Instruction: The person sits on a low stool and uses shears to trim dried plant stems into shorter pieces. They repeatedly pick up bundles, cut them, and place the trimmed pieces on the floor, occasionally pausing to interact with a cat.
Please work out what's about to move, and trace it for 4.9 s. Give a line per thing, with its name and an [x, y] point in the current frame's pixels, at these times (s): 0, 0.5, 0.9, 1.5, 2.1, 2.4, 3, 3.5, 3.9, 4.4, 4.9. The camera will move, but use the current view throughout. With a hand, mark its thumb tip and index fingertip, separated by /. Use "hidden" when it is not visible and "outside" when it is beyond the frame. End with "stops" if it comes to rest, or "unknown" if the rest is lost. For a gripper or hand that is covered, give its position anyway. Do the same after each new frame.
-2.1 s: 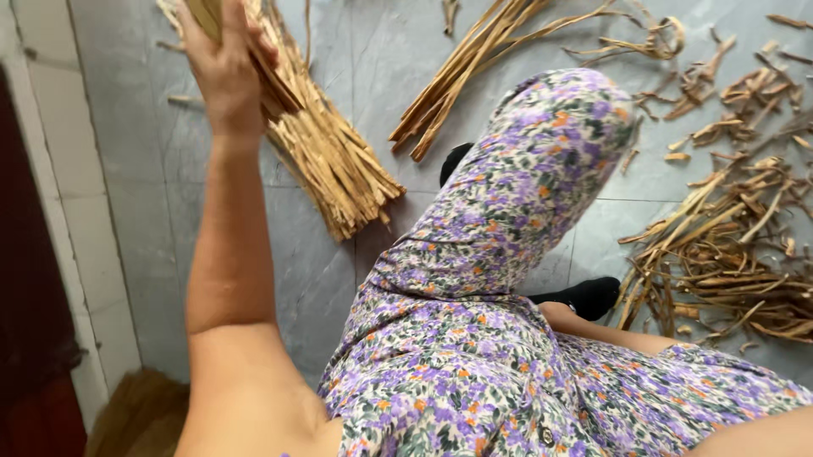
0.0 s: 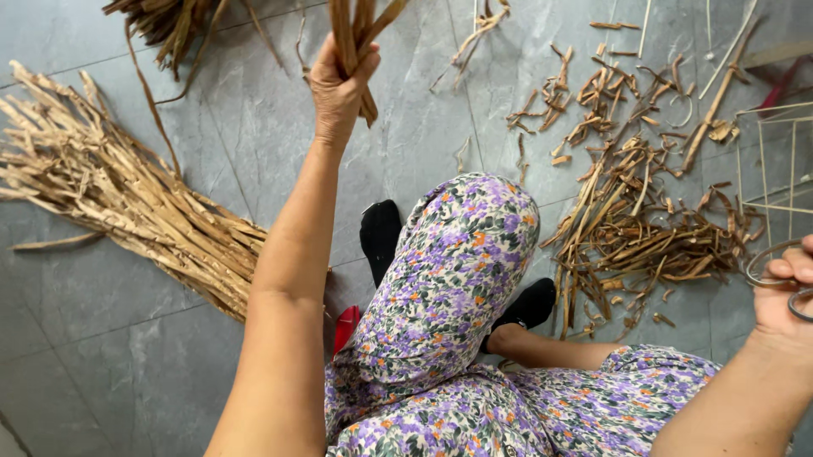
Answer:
metal shears: [785, 277] [787, 272] outside [801, 237] [784, 216] [788, 211] outside outside [624, 235] [502, 279] [620, 257]
handful of long dried stems: [353, 38] [398, 27] [774, 122] outside outside outside outside outside [719, 136] [603, 106] [696, 123]
left hand: [381, 43]/[368, 22] [435, 46]/[432, 34] [718, 90]/[703, 83] [737, 111]/[717, 129] [754, 162]/[736, 147] [774, 174]/[763, 145] [757, 121]/[742, 127] [733, 165]/[719, 163] [691, 110]/[675, 119] outside outside
right hand: outside outside [778, 239]/outside [689, 249]/[793, 237] [695, 235]/[770, 214] [716, 238]/[750, 204] [783, 245]/[786, 219] [752, 233]/[769, 198] [585, 236]/[623, 215] [490, 295]/[504, 264] [605, 293]/[619, 256]

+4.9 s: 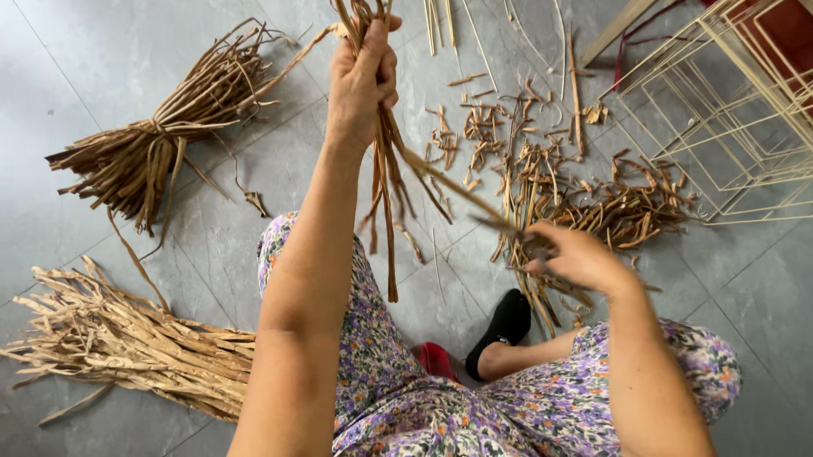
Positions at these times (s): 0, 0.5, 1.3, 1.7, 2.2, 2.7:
metal shears: [521, 237] [729, 230] [668, 159] [612, 163] [600, 161] [580, 177]
handful of long dried stems: [384, 121] [401, 124] [461, 158] [480, 165] [450, 160] [401, 141]
left hand: [375, 26]/[396, 26] [404, 46]/[423, 48] [490, 100]/[505, 113] [507, 117]/[527, 120] [465, 94]/[460, 103] [273, 31]/[278, 55]
right hand: [522, 271]/[522, 237] [690, 216]/[707, 203] [625, 131]/[662, 128] [565, 149]/[603, 138] [559, 153]/[584, 143] [550, 185]/[565, 173]

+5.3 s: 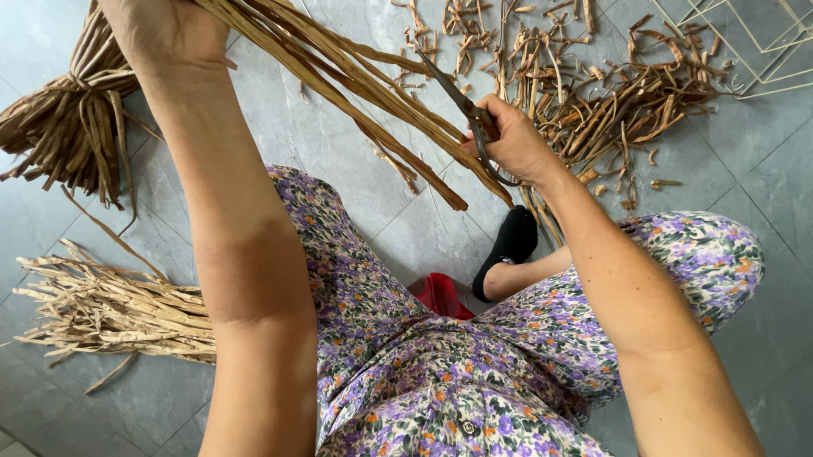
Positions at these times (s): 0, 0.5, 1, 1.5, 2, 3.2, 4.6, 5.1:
metal shears: [471, 117] [465, 139] [458, 97] [503, 82] [545, 84] [546, 76] [538, 65] [564, 69]
handful of long dried stems: [346, 79] [337, 81] [356, 98] [366, 30] [482, 105] [395, 36] [403, 36] [393, 28]
right hand: [459, 149]/[471, 127] [459, 158]/[463, 141] [446, 127]/[461, 111] [471, 100]/[484, 92] [492, 102]/[507, 25] [513, 122]/[524, 53] [506, 116]/[529, 52] [531, 96]/[544, 46]

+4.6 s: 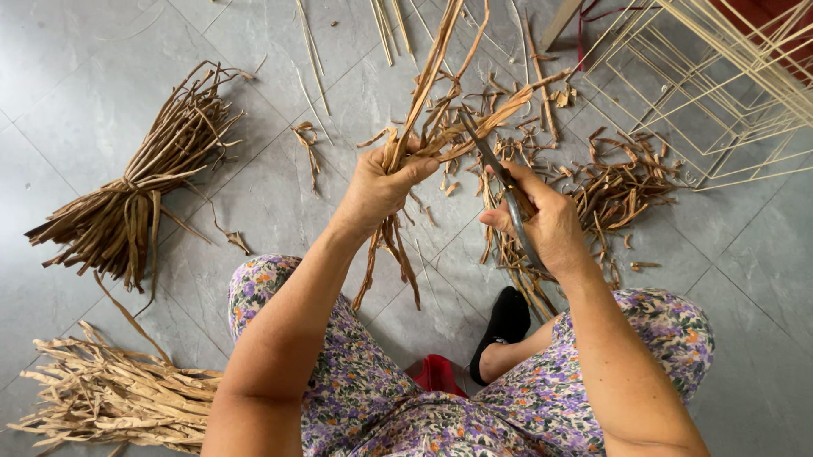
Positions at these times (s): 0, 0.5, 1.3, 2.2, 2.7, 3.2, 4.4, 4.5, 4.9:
metal shears: [503, 180] [525, 183] [491, 194] [484, 193] [546, 170] [527, 182] [583, 186] [571, 210] [518, 194]
handful of long dried stems: [396, 159] [388, 154] [402, 164] [394, 158] [396, 160] [409, 169] [441, 201] [451, 218] [475, 278]
left hand: [431, 164]/[426, 155] [420, 158]/[418, 155] [432, 167]/[436, 158] [426, 157]/[432, 147] [424, 160]/[432, 159] [436, 178]/[444, 176] [444, 202]/[462, 189] [453, 223]/[468, 216] [481, 296]/[471, 291]
right hand: [481, 219]/[496, 170] [500, 204]/[508, 165] [474, 229]/[495, 181] [468, 224]/[483, 189] [512, 190]/[519, 167] [501, 205]/[509, 180] [560, 182]/[554, 163] [541, 199]/[527, 181] [521, 186]/[498, 195]

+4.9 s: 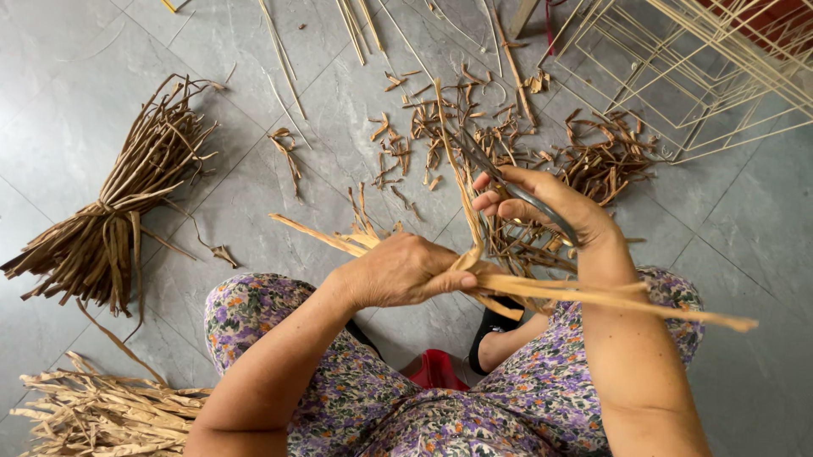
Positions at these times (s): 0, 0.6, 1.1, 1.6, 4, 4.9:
metal shears: [500, 180] [518, 189] [548, 137] [595, 131] hidden [399, 248]
handful of long dried stems: [464, 269] [461, 273] [445, 266] [425, 247] hidden hidden
large bundle of pale dried stems: [112, 413] [112, 413] [112, 413] [112, 413] [112, 413] [110, 441]
left hand: [470, 286]/[461, 283] [461, 290]/[470, 280] [445, 273]/[460, 269] [429, 244]/[446, 246] unknown
right hand: [503, 172]/[480, 183] [503, 176]/[488, 176] [518, 166]/[513, 140] [559, 161]/[566, 129] [455, 140]/[462, 133] [402, 266]/[410, 245]

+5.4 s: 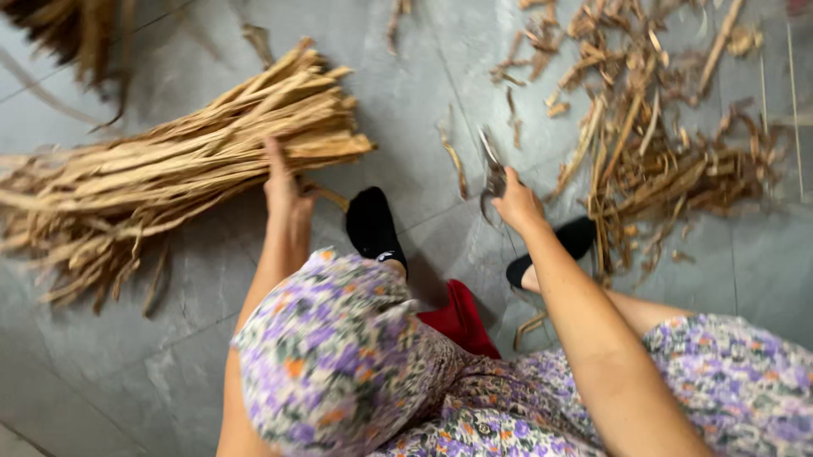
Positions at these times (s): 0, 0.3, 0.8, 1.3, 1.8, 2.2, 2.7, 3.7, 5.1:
large bundle of pale dried stems: [184, 171] [205, 164] [213, 165] [224, 189] [307, 198] [310, 204] [306, 203] [306, 175] [310, 183]
left hand: [263, 132]/[285, 144] [290, 200]/[282, 199] [308, 139]/[249, 53] [334, 193]/[297, 109] [366, 196]/[318, 128] [376, 210]/[343, 141] [363, 206]/[331, 132] [375, 171]/[347, 96] [406, 153]/[392, 74]
right hand: [487, 196]/[506, 155] [485, 204]/[507, 164] [305, 243]/[317, 233] [309, 174]/[303, 165] [369, 161]/[378, 153] [385, 90]/[382, 81] [577, 131]/[577, 123] unknown

